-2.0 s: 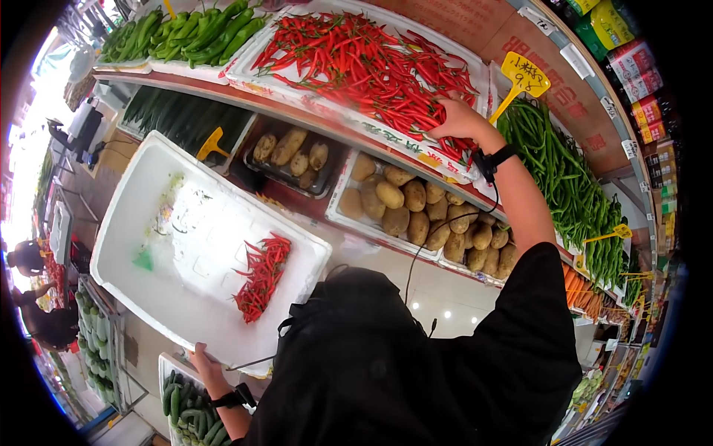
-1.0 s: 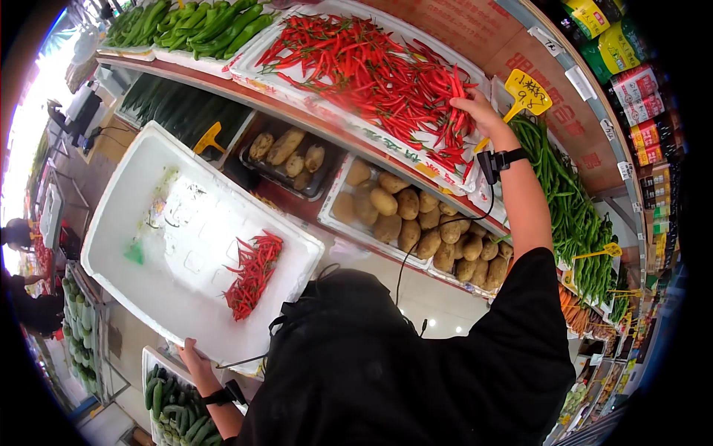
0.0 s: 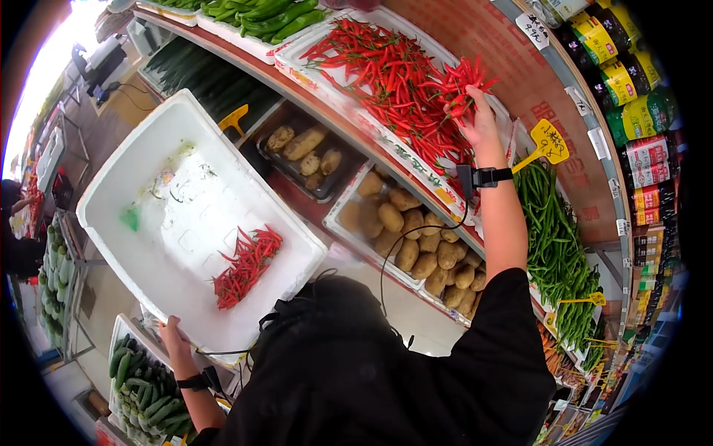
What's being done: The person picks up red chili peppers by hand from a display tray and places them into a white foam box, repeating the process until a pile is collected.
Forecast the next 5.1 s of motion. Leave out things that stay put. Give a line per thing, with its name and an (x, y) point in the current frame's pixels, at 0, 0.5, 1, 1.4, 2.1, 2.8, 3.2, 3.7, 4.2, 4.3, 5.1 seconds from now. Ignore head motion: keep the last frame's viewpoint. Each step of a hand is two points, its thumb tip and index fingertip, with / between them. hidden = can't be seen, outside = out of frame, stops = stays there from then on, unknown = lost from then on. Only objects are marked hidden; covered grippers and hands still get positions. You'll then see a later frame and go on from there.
white foam box: (198, 223) (196, 226) (192, 232) (195, 242) (196, 246) (196, 236) (197, 231) stops
handful of red chili peppers: (461, 88) (448, 80) (261, 202) (213, 296) (215, 301) hidden hidden hidden hidden hidden hidden
handful of red chili peppers: hidden hidden hidden hidden hidden hidden (399, 68) (386, 72) (380, 73) (378, 70) (409, 71)
left hand: (176, 320)/(170, 306) (176, 321)/(170, 306) (179, 320)/(172, 308) (185, 325)/(177, 313) (185, 328)/(179, 318) (183, 329)/(177, 315) (183, 326)/(179, 312) (184, 328)/(177, 314) (187, 332)/(179, 316) (186, 333)/(178, 317) (183, 327)/(178, 314)
right hand: (470, 87)/(464, 86) (458, 79)/(445, 76) (263, 216)/(251, 195) (208, 299)/(206, 294) (232, 293)/(229, 288) (421, 183)/(414, 163) (383, 85)/(407, 49) (386, 95)/(393, 55) (384, 94)/(394, 62) (380, 91)/(393, 55) (409, 71)/(416, 53)

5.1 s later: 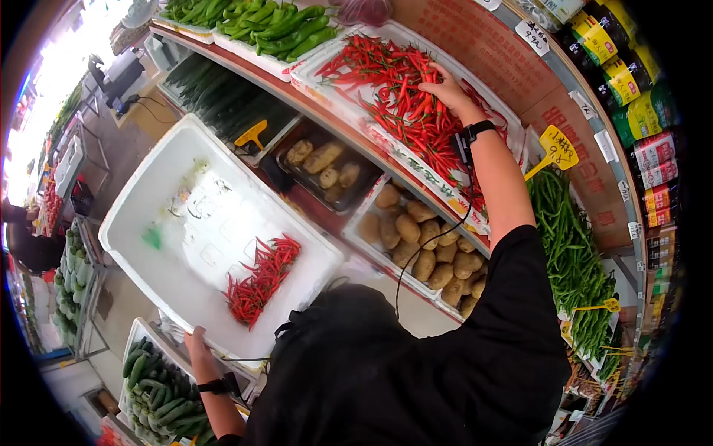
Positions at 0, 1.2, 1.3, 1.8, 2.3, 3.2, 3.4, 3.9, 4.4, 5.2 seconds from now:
white foam box: (218, 237) (218, 239) (218, 239) (216, 236) (210, 246) (194, 261) (175, 257) (186, 254) (194, 241) (206, 226)
handful of red chili peppers: (419, 85) (455, 89) (452, 85) (377, 87) (225, 271) (240, 274) (219, 266) hidden hidden hidden
left hand: (202, 331)/(197, 318) (200, 329)/(195, 317) (201, 328)/(196, 315) (202, 328)/(198, 315) (203, 329)/(197, 318) (189, 340)/(185, 328) (175, 333)/(173, 321) (168, 323)/(168, 320) (189, 314)/(185, 314) (189, 290)/(191, 290)
right hand: (419, 85)/(425, 66) (463, 79)/(460, 72) (460, 76)/(456, 67) (386, 71)/(377, 55) (226, 283)/(215, 261) (254, 267)/(249, 265) (265, 258)/(265, 259) (353, 233)/(350, 224) (484, 119)/(480, 111) (453, 119)/(464, 107)

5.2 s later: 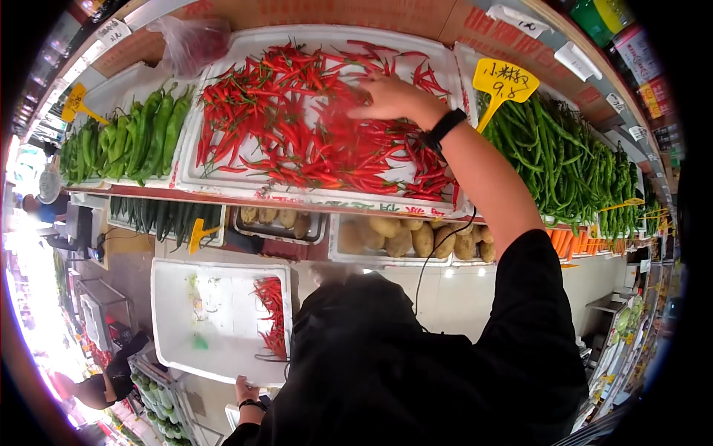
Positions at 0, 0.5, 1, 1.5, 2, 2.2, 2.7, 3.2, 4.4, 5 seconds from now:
handful of red chili peppers: hidden hidden hidden hidden hidden (342, 126) (335, 140) (334, 146) (345, 154) (368, 120)
left hand: (244, 376)/(245, 375) (243, 379)/(244, 374) (239, 375)/(242, 370) (242, 378)/(242, 374) (238, 369)/(240, 370) (238, 367)/(240, 366) (237, 367)/(239, 367) (227, 372)/(230, 372) (234, 398)/(231, 389) (229, 408)/(225, 399)
right hand: (352, 114)/(362, 82) (364, 82)/(377, 70) (370, 59)/(365, 57) (370, 68)/(371, 62) (355, 87)/(366, 67) (347, 130)/(353, 86) (345, 178)/(335, 107) (357, 177)/(327, 113) (360, 180)/(335, 133) (364, 130)/(363, 103)

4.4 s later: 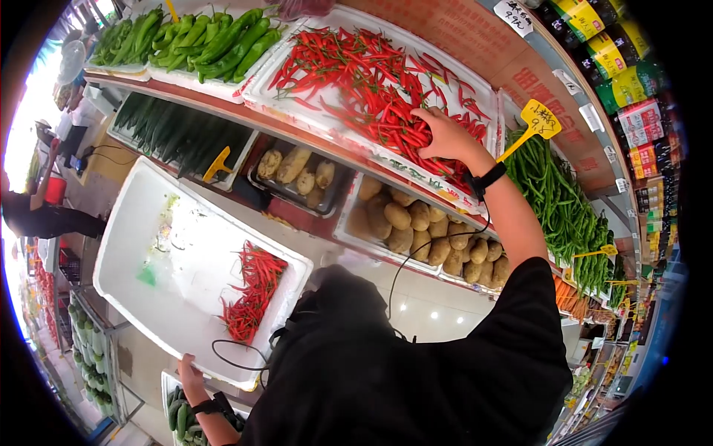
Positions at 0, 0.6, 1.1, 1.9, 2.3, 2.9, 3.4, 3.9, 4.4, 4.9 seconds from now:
white foam box: (198, 272) (193, 277) (195, 278) (195, 274) (189, 277) (189, 287) (190, 289) (199, 273) stops
handful of red chili peppers: (414, 130) (435, 114) (461, 116) (439, 91) (281, 193) (248, 282) (232, 299) hidden hidden hidden
left hand: (190, 357)/(188, 347) (181, 367)/(178, 356) (185, 367)/(180, 355) (186, 366)/(182, 356) (188, 366)/(188, 362) (191, 370)/(189, 362) (190, 369)/(189, 361) (191, 366)/(187, 359) (189, 365)/(183, 354) (196, 369)/(190, 358)
right hand: (423, 153)/(414, 111) (434, 119)/(437, 100) (468, 88)/(466, 92) (447, 70)/(430, 71) (268, 197)/(247, 159) (245, 302)/(238, 286) (234, 296)/(232, 291) (421, 165)/(423, 144) (426, 90)/(434, 77) (295, 52)/(311, 22)

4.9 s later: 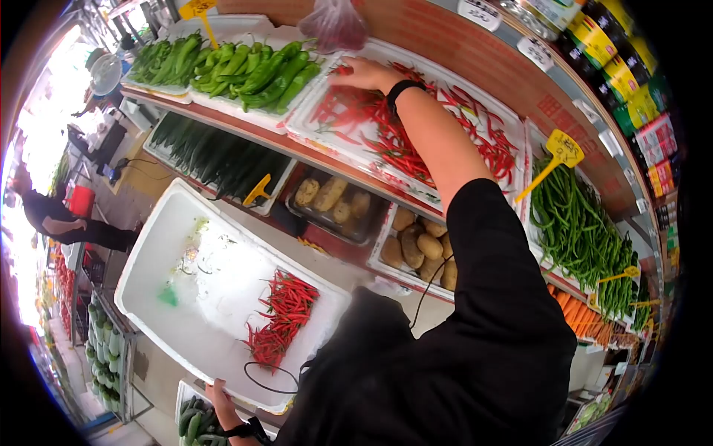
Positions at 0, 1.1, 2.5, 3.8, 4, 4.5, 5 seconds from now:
white foam box: (228, 292) (226, 289) (226, 292) (224, 310) (226, 313) (227, 315) (231, 298)
handful of red chili peppers: (345, 87) (350, 108) (419, 82) (254, 304) (266, 315) (268, 327) hidden
right hand: (335, 87)/(349, 57) (368, 125)/(346, 88) (426, 52)/(421, 59) (239, 301)/(240, 294) (262, 330)/(262, 314) (261, 316)/(261, 312) (374, 275)/(361, 258)

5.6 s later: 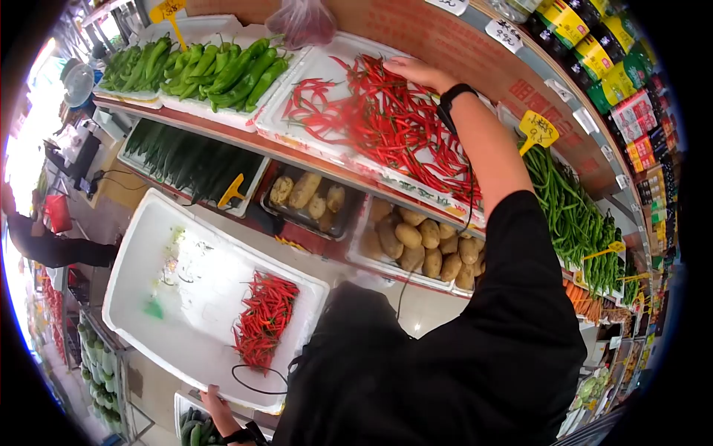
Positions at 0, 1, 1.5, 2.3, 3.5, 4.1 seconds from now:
handful of red chili peppers: (377, 87) (374, 108) (382, 114) (366, 128) (367, 121) (401, 67)
right hand: (383, 66)/(385, 64) (385, 121)/(368, 95) (393, 81)/(394, 64) (392, 155)/(351, 104) (379, 135)/(361, 108) (400, 81)/(395, 58)

